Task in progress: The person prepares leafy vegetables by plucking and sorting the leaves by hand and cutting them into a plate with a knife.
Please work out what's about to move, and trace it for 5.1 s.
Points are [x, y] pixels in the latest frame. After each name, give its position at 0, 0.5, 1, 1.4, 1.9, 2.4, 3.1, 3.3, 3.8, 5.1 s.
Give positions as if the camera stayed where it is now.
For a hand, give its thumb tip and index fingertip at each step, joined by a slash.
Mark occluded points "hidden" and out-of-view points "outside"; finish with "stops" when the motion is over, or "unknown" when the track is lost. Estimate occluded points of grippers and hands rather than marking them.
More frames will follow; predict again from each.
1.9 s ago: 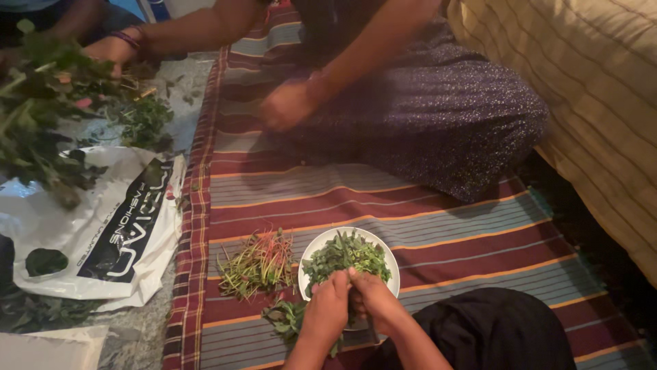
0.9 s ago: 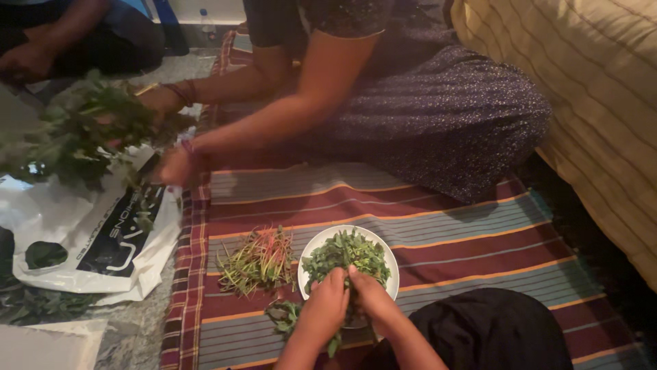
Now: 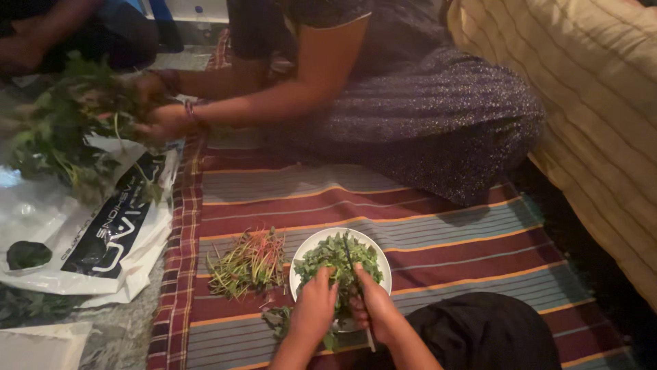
handful of green leaves: [340, 293] [341, 296] [344, 298] [341, 298] [333, 307] [335, 309] [333, 303] stops
left hand: [336, 285]/[330, 272] [342, 293]/[335, 281] [342, 291]/[342, 283] [341, 292]/[337, 283] [336, 282]/[331, 277] [340, 282]/[333, 274] [335, 277]/[330, 269] [339, 282]/[335, 271] stops
right hand: [359, 267]/[361, 298] [348, 273]/[341, 282] [353, 275]/[341, 287] [350, 269]/[343, 289] [347, 276]/[336, 281] [348, 274]/[339, 285] [345, 271]/[339, 287] [347, 271]/[336, 288] [349, 273]/[338, 289] [345, 274]/[337, 295]

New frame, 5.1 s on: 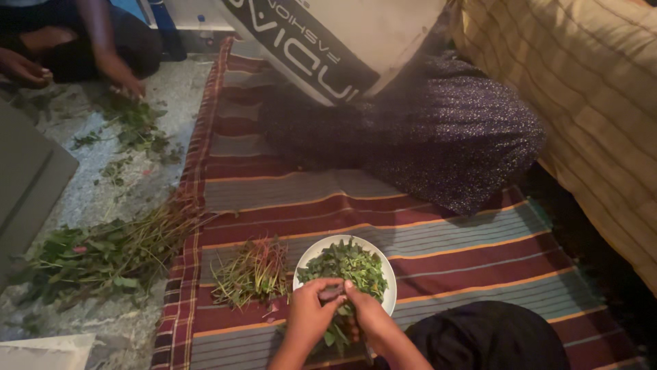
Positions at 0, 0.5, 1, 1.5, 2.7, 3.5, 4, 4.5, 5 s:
left hand: [342, 300]/[338, 284] [331, 301]/[334, 294] [326, 298]/[331, 283] [339, 306]/[335, 290] [334, 295]/[336, 291] stops

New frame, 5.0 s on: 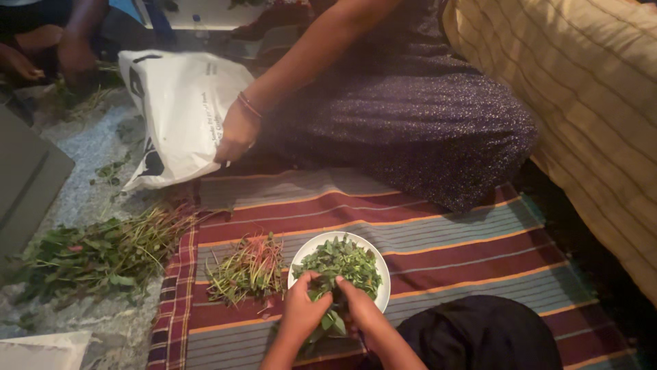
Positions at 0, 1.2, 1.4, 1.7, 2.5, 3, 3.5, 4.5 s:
kitchen knife: hidden [334, 284] [333, 283] [340, 271] [357, 254] [363, 250] [342, 268] [339, 280]
handful of green leaves: [328, 306] [322, 320] [323, 317] [323, 317] [330, 302] [320, 298] [323, 308] [292, 325]
left hand: [327, 295]/[321, 284] [316, 302]/[317, 296] [317, 301]/[317, 297] [313, 301]/[314, 297] [341, 313]/[332, 312] [322, 289]/[315, 289] [325, 295]/[319, 293] [272, 328]/[274, 324]
right hand: [341, 279]/[344, 306] [331, 285]/[341, 303] [329, 286]/[340, 305] [341, 279]/[354, 277] [352, 272]/[367, 254] [360, 263]/[368, 256] [337, 288]/[338, 278] [335, 303]/[337, 294]

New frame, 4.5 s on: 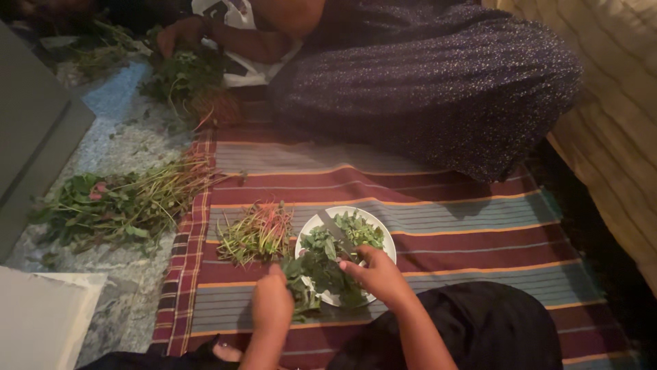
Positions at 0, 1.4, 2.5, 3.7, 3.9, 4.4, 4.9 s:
kitchen knife: [347, 245] [347, 242] [393, 228] [343, 225] [343, 225] [349, 239] [342, 233]
handful of green leaves: [297, 284] [282, 283] [283, 290] [334, 253] [335, 252] [332, 247] [335, 255]
left hand: [277, 284]/[279, 281] [269, 289]/[269, 290] [272, 296]/[274, 293] [333, 245]/[330, 243] [339, 254]/[331, 243] [325, 244]/[320, 236] [336, 253]/[333, 244]
right hand: [342, 265]/[343, 259] [342, 279]/[358, 248] [375, 239]/[386, 245] [343, 239]/[348, 234] [345, 237]/[342, 240] [344, 233]/[344, 252] [342, 241]/[343, 246]

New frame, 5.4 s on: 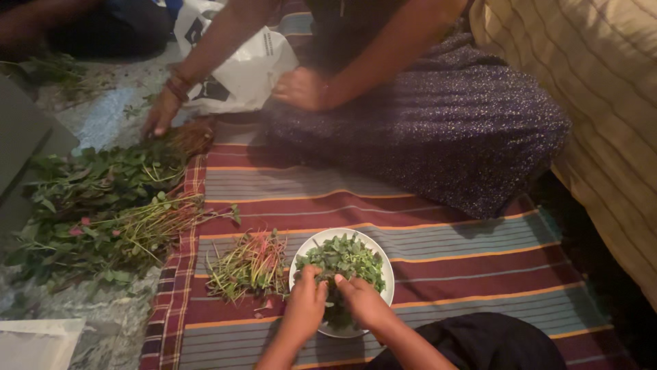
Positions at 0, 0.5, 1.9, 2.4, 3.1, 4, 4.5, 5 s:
left hand: [324, 282]/[317, 270] [324, 282]/[329, 277] [326, 283]/[321, 274] [331, 290]/[325, 284] [331, 291]/[327, 284] [332, 294]/[329, 284] [329, 296]/[325, 284] [324, 287]/[328, 283]
right hand: [337, 275]/[336, 295] [333, 281]/[345, 297] [336, 277]/[339, 296] [340, 284]/[333, 295] [339, 276]/[329, 296] [336, 281]/[340, 303] [338, 281]/[342, 309] [335, 282]/[338, 287]

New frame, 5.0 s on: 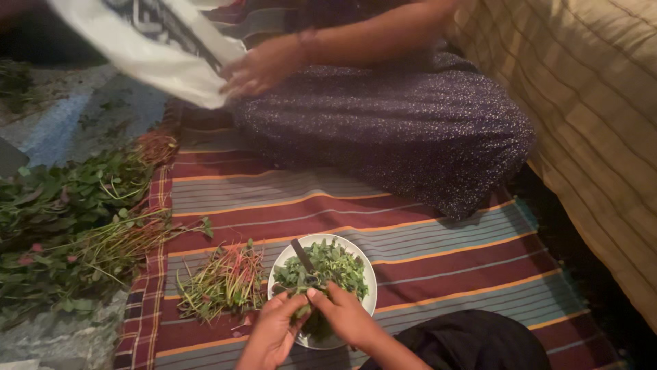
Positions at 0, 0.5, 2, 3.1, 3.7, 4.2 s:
handful of green leaves: [307, 310] [306, 307] [305, 304] [299, 301] [304, 301] [298, 296]
right hand: [312, 291]/[317, 296] [316, 292]/[319, 305] [318, 289]/[318, 308] [316, 286]/[307, 310] [319, 287]/[313, 309] [314, 287]/[316, 301]

